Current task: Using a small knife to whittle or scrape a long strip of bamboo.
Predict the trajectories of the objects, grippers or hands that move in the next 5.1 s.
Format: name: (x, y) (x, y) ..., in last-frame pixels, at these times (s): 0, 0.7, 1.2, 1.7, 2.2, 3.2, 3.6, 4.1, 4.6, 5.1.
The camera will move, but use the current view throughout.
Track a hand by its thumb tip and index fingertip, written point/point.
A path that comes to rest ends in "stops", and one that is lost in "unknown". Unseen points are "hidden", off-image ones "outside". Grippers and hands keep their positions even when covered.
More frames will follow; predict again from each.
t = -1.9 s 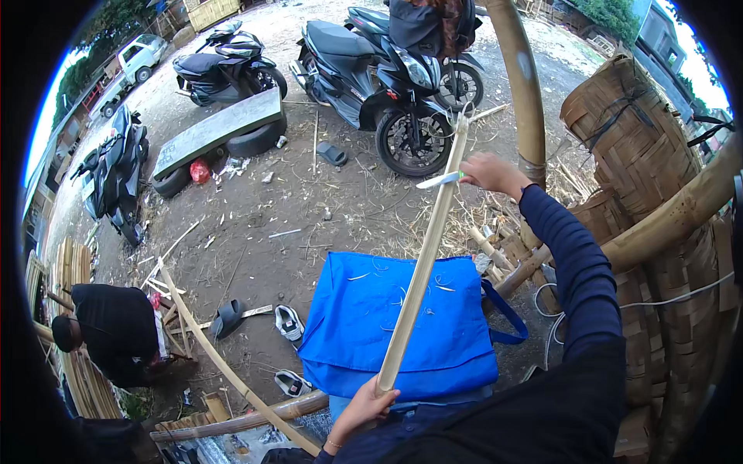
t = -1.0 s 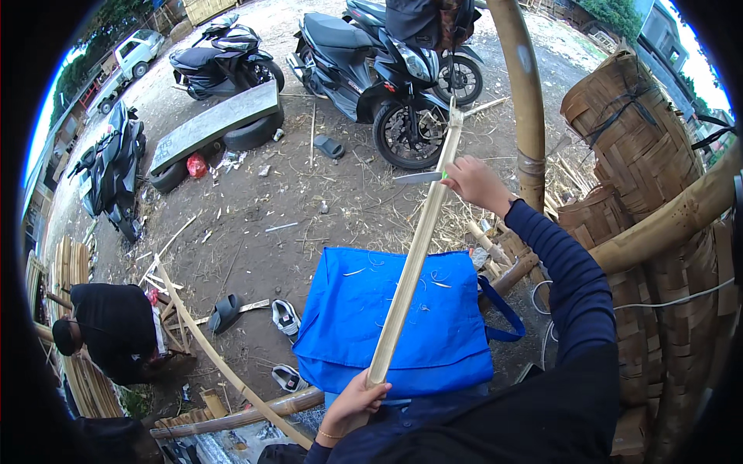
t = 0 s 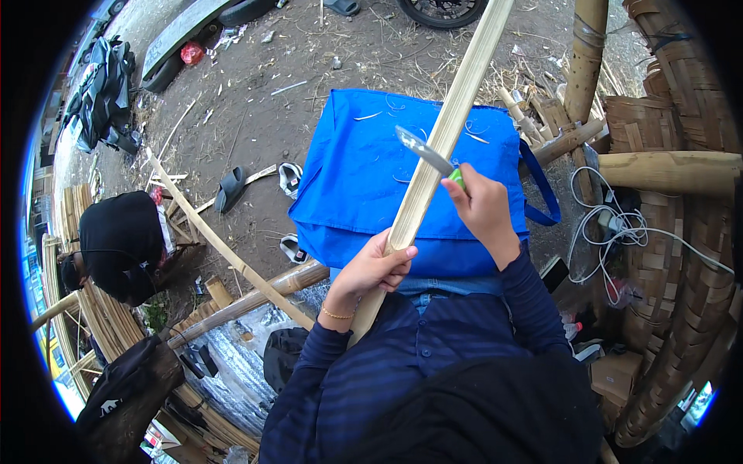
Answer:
small knife with green handle: (437, 160) (407, 213) (406, 206) (421, 185) (480, 115) (414, 220) (462, 143) (450, 155) (424, 179) (412, 196)
left hand: (417, 249)/(410, 244) (419, 258)/(409, 248) (420, 253)/(410, 241) (421, 251)/(415, 238) (427, 261)/(419, 245) (414, 259)/(410, 247) (421, 267)/(411, 248) (426, 262)/(412, 245) (425, 256)/(413, 238) (426, 255)/(412, 237)
right hand: (438, 188)/(461, 192) (430, 215)/(451, 216) (422, 217)/(448, 214) (438, 194)/(464, 192) (480, 143)/(503, 150) (430, 233)/(455, 226) (463, 173)/(487, 173) (450, 187)/(475, 188) (434, 202)/(460, 199) (424, 215)/(450, 208)

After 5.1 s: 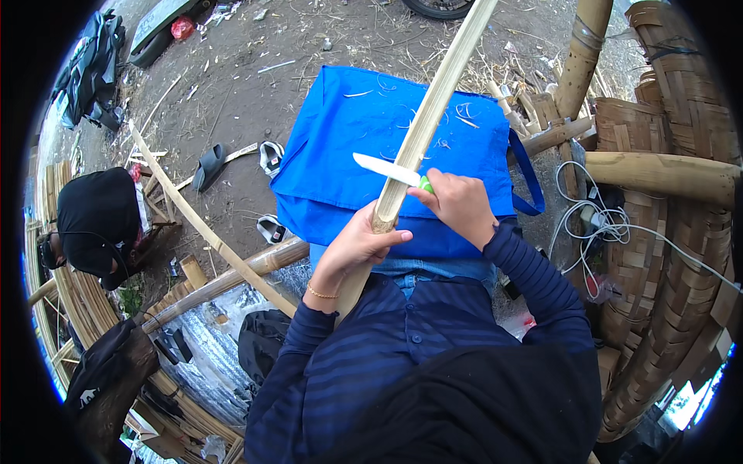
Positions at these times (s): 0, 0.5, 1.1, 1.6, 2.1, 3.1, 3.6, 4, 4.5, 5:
small knife with green handle: (399, 174) (420, 155) (441, 167) (443, 155) (452, 153) (408, 188) (400, 204) (454, 126) (426, 160) (442, 140)
long pale bamboo strip: (414, 146) (420, 137) (410, 154) (404, 149) (403, 144) (417, 148) (427, 152) (426, 154) (434, 144) (425, 157)
right hand: (411, 194)/(437, 189) (425, 181)/(451, 177) (469, 181)/(492, 199) (466, 165)/(490, 185) (471, 148)/(481, 182) (425, 203)/(444, 195) (428, 204)/(451, 202) (459, 157)/(478, 165) (442, 182)/(466, 185) (447, 169)/(472, 172)

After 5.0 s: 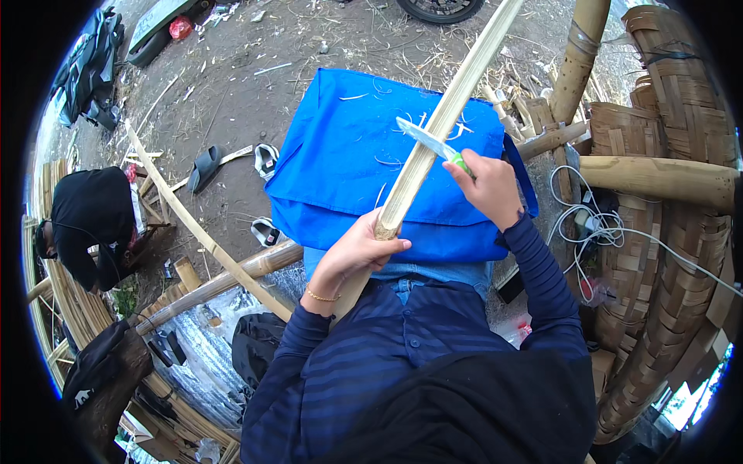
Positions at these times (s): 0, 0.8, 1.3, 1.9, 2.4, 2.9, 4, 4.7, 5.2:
small knife with green handle: (437, 145) (434, 147) (425, 147) (436, 135) (420, 158) (420, 162) (442, 117) (426, 138) (424, 149)
long pale bamboo strip: (419, 161) (419, 164) (412, 163) (416, 160) (424, 141) (423, 146) (414, 155) (413, 156) (415, 163)
left hand: (411, 244)/(397, 228) (410, 247)/(397, 232) (406, 245)/(391, 232) (397, 245)/(391, 233) (394, 247)/(389, 232) (399, 249)/(390, 232) stops
right hand: (441, 173)/(466, 177) (443, 170)/(466, 172) (437, 173)/(460, 173) (437, 167)/(459, 168) (427, 183)/(451, 184) (433, 174)/(458, 172) (443, 144)/(468, 149) (430, 162)/(456, 163) (437, 162)/(462, 160)

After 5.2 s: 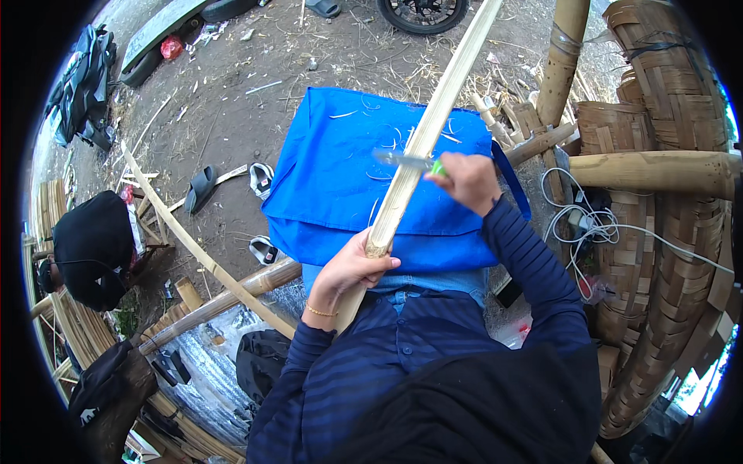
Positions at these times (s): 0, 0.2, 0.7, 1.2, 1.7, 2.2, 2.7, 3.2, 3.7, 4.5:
small knife with green handle: (414, 162) (400, 178) (456, 104) (388, 187) (418, 140) (422, 146) (395, 178) (459, 94) (421, 134) (457, 123)
long pale bamboo strip: (406, 176) (408, 162) (412, 167) (403, 163) (405, 164) (413, 169) (411, 163) (415, 165) (405, 161) (379, 149)
left hand: (399, 262)/(388, 245) (397, 261)/(387, 244) (401, 260)/(388, 246) (397, 255)/(384, 242) (398, 255)/(387, 242) (400, 255)/(388, 244) (399, 256)/(388, 245) (398, 259)/(388, 247) (393, 258)/(381, 246) (379, 222)/(370, 216)
right hand: (427, 174)/(452, 170) (420, 179)/(444, 175) (454, 132)/(474, 139) (408, 189)/(433, 184) (426, 165)/(449, 164) (433, 164)/(456, 162) (422, 173)/(443, 171) (457, 116)/(474, 123) (447, 131)/(463, 124) (471, 149)/(464, 172)

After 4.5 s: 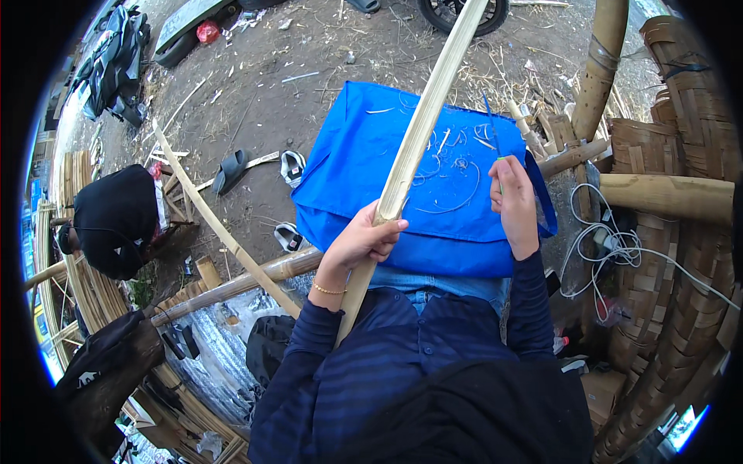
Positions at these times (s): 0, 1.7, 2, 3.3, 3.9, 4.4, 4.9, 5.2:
small knife with green handle: (492, 130) (420, 191) (461, 150) (509, 105) (337, 243) (327, 211) (463, 162) (421, 207)
long pale bamboo strip: (413, 148) (425, 161) (425, 200) (426, 178) (421, 188) (426, 180) (422, 188) (435, 180)
left hand: (407, 222)/(398, 215) (417, 226)/(405, 209) (424, 233)/(407, 207) (418, 201)/(397, 183) (412, 191)/(403, 198) (415, 197)/(401, 197) (402, 210)/(405, 209) (419, 213)/(424, 214)
right hand: (505, 157)/(495, 180) (426, 210)/(445, 213) (473, 167)/(490, 174) (526, 112)/(511, 137) (356, 277)/(362, 257) (354, 248)/(357, 232) (467, 193)/(471, 206) (440, 225)/(456, 223)

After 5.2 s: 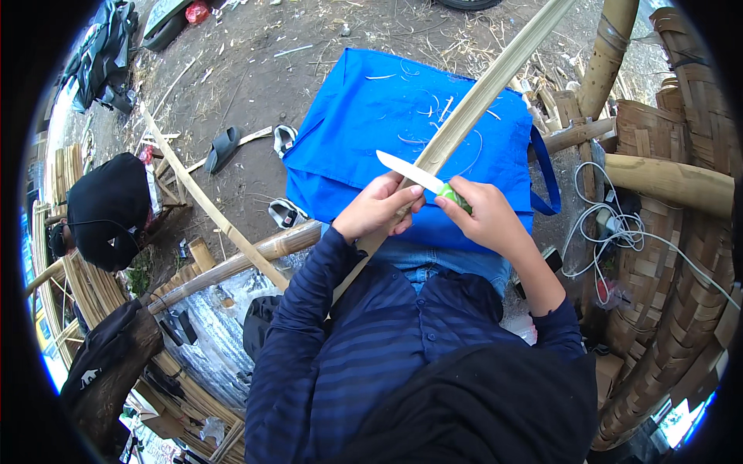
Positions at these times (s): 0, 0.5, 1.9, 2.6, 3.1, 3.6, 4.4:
small knife with green handle: (423, 179) (431, 168) (455, 107) (412, 152) (407, 167) (428, 153) (430, 177)
long pale bamboo strip: (438, 151) (446, 149) (437, 140) (425, 135) (417, 149) (416, 160) (429, 154)
left hand: (420, 185)/(425, 186) (440, 201)/(434, 186) (427, 209)/(419, 195) (409, 185)/(410, 190) (410, 195)/(408, 189) (413, 206)/(409, 197) (425, 211)/(418, 200)
right hand: (442, 198)/(459, 197) (441, 188)/(460, 190) (454, 135)/(478, 140) (427, 167)/(444, 179) (414, 179)/(437, 187) (432, 169)/(456, 176) (436, 193)/(459, 189)

